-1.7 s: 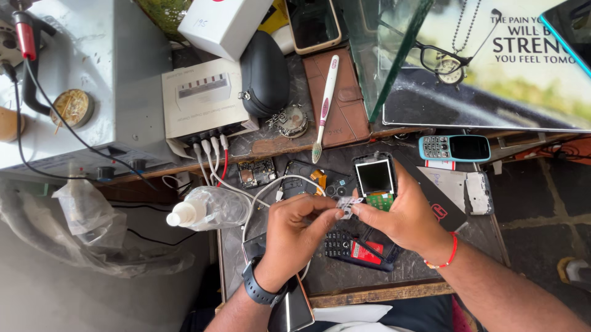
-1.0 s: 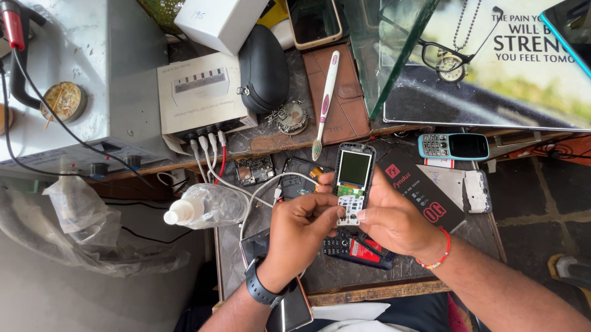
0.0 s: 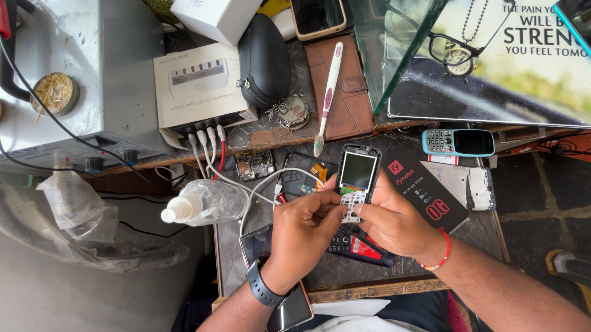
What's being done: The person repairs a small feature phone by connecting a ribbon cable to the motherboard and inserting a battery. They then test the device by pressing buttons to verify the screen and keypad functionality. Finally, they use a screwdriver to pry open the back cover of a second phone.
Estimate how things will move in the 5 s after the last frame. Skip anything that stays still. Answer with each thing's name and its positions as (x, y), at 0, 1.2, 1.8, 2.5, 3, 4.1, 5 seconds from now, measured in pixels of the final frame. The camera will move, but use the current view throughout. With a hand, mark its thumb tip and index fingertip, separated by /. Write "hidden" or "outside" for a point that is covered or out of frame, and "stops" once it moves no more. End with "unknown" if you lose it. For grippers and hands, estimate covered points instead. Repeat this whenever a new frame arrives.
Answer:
left hand: (342, 208)/(340, 202) (342, 208)/(339, 202) (343, 207)/(338, 194) (342, 204)/(326, 205) (344, 207)/(339, 202) (356, 220)/(343, 196) (348, 209)/(341, 202)
right hand: (355, 206)/(341, 168) (356, 207)/(340, 171) (355, 208)/(339, 172) (361, 207)/(347, 168) (363, 209)/(345, 175) (365, 205)/(350, 171) (359, 209)/(340, 182)

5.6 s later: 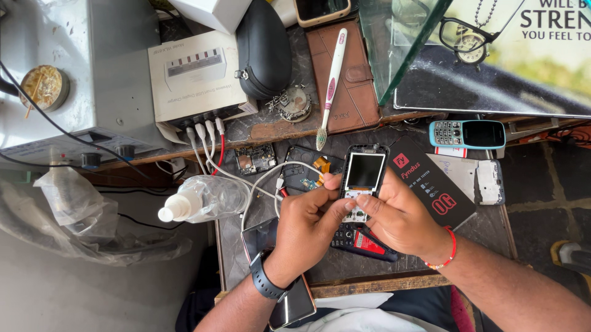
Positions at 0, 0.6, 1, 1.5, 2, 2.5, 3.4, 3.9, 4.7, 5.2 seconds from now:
opened black feature phone: (362, 183) (371, 185) (368, 183) (346, 171) (347, 169) (350, 169) (374, 151) (376, 147) (379, 153) (398, 163)
white keypad membrane sheet: (356, 206) (351, 200) (348, 196) (344, 192) (344, 189) (348, 190) (366, 173) (368, 170) (373, 177) hidden
red phone battery: (369, 243) (369, 243) (369, 243) (369, 243) (369, 243) (369, 243) (369, 243) (369, 243) (375, 246) (353, 196)
left hand: (350, 202)/(343, 208) (361, 213)/(347, 207) (356, 209)/(347, 204) (340, 196)/(331, 197) (342, 202)/(336, 184) (343, 207)/(329, 160) (343, 201)/(329, 188) (351, 244)/(351, 243) (357, 248)/(355, 246) (341, 203)/(350, 188)
right hand: (361, 197)/(344, 172) (360, 199)/(353, 178) (358, 193)/(356, 173) (354, 207)/(372, 133) (354, 203)/(355, 141) (350, 210)/(340, 164) (370, 174)/(365, 155) (370, 171)/(368, 153) (376, 168)/(368, 140) (426, 147)/(375, 119)

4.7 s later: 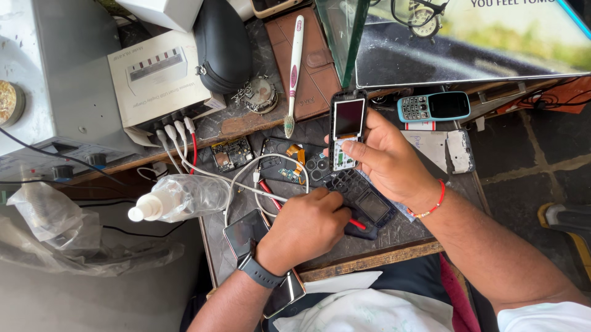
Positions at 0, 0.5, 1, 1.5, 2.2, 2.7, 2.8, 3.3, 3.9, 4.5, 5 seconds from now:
opened black feature phone: (347, 130) (364, 136) (351, 152) (346, 166) (338, 175) (348, 176) (349, 176) (354, 182) (355, 186) (356, 160) (345, 164)
red phone battery: (356, 223) (327, 176) (321, 182) (341, 187) (340, 194) (286, 186) (285, 186) (283, 190) (283, 197) hidden hidden
left hand: (338, 227)/(335, 225) (314, 184)/(322, 167) (306, 176)/(309, 162) (316, 194)/(325, 190) (331, 196)/(327, 180) (263, 182)/(264, 171) (263, 181)/(263, 170) (261, 181)/(262, 172) (261, 185)/(266, 177) (355, 224)/(350, 198) (350, 215)/(346, 194)
right hand: (345, 145)/(336, 118) (385, 117)/(339, 97) (369, 133)/(321, 123) (360, 151)/(309, 140) (355, 151)/(308, 155) (374, 149)/(310, 149) (378, 149)/(312, 149) (385, 153)/(317, 156) (389, 161)/(318, 164) (389, 135)/(335, 117) (374, 147)/(325, 122)

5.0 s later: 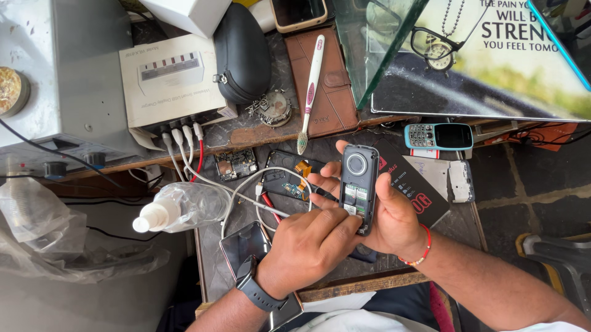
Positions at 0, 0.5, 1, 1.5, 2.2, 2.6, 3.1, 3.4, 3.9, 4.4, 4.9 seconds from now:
opened black feature phone: (357, 188) (352, 186) (353, 183) (392, 228) (395, 242) (399, 245) (400, 247) (387, 219) (361, 179) (355, 175) (376, 178)
red phone battery: hidden hidden hidden (329, 263) (323, 262) (322, 263) (316, 263) (320, 259) (320, 231) (316, 217) (339, 230)
left hand: (357, 239)/(356, 219) (354, 239)/(354, 214) (353, 240)/(347, 213) (351, 270)/(361, 262) (351, 269)/(357, 263) (351, 271)/(354, 266) (351, 267)/(348, 263) (353, 264)/(372, 257) (350, 232)/(336, 208) (338, 210)/(329, 196) (345, 234)/(355, 218)
right hand: (390, 175)/(338, 143) (380, 172)/(334, 144) (369, 220)/(338, 142) (395, 274)/(373, 189) (394, 288)/(373, 206) (395, 289)/(376, 209) (397, 291)/(378, 213) (390, 277)/(361, 178) (353, 204)/(356, 167) (351, 207)/(358, 136) (390, 159)/(342, 152)

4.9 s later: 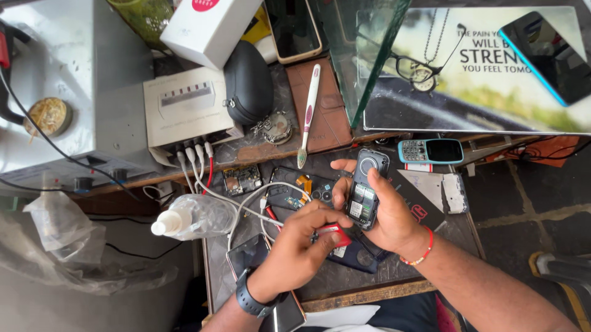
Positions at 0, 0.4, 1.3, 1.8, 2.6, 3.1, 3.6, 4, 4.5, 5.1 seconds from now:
opened black feature phone: (367, 188) (353, 206) (354, 199) (319, 190) (324, 195) (317, 194) (324, 198) stops
red phone battery: (334, 236) (344, 224) (351, 211) hidden hidden hidden hidden hidden hidden hidden
left hand: (339, 240)/(348, 225) (338, 227)/(333, 214) (362, 251)/(352, 208) (311, 204)/(313, 177) (322, 208)/(322, 187) (318, 210)/(311, 185) (321, 212)/(312, 187) (324, 214)/(321, 185) stops
right hand: (376, 170)/(336, 166) (368, 174)/(321, 195) (376, 176)/(331, 185) (337, 205)/(318, 181) (331, 205)/(320, 187) (327, 199)/(320, 178) (333, 207)/(326, 185) (335, 210)/(326, 192) (336, 210)/(326, 193) (337, 205)/(327, 186)

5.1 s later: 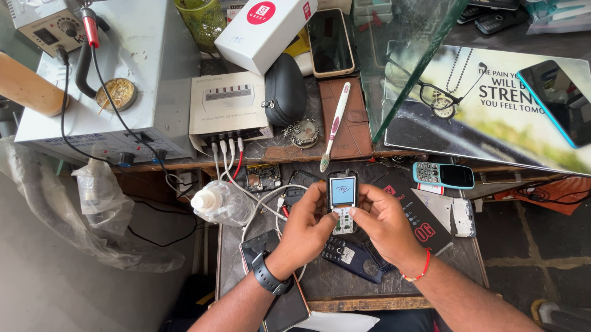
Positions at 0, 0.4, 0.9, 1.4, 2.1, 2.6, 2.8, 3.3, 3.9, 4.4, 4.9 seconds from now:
right hand: (351, 211)/(343, 192) (350, 210)/(344, 192) (350, 209)/(346, 194) (354, 208)/(347, 193) (354, 206)/(347, 189) (351, 209)/(344, 185) (351, 211)/(346, 185) (350, 212)/(345, 187) (347, 216)/(342, 193) (346, 219)/(340, 194) (342, 220)/(338, 197)

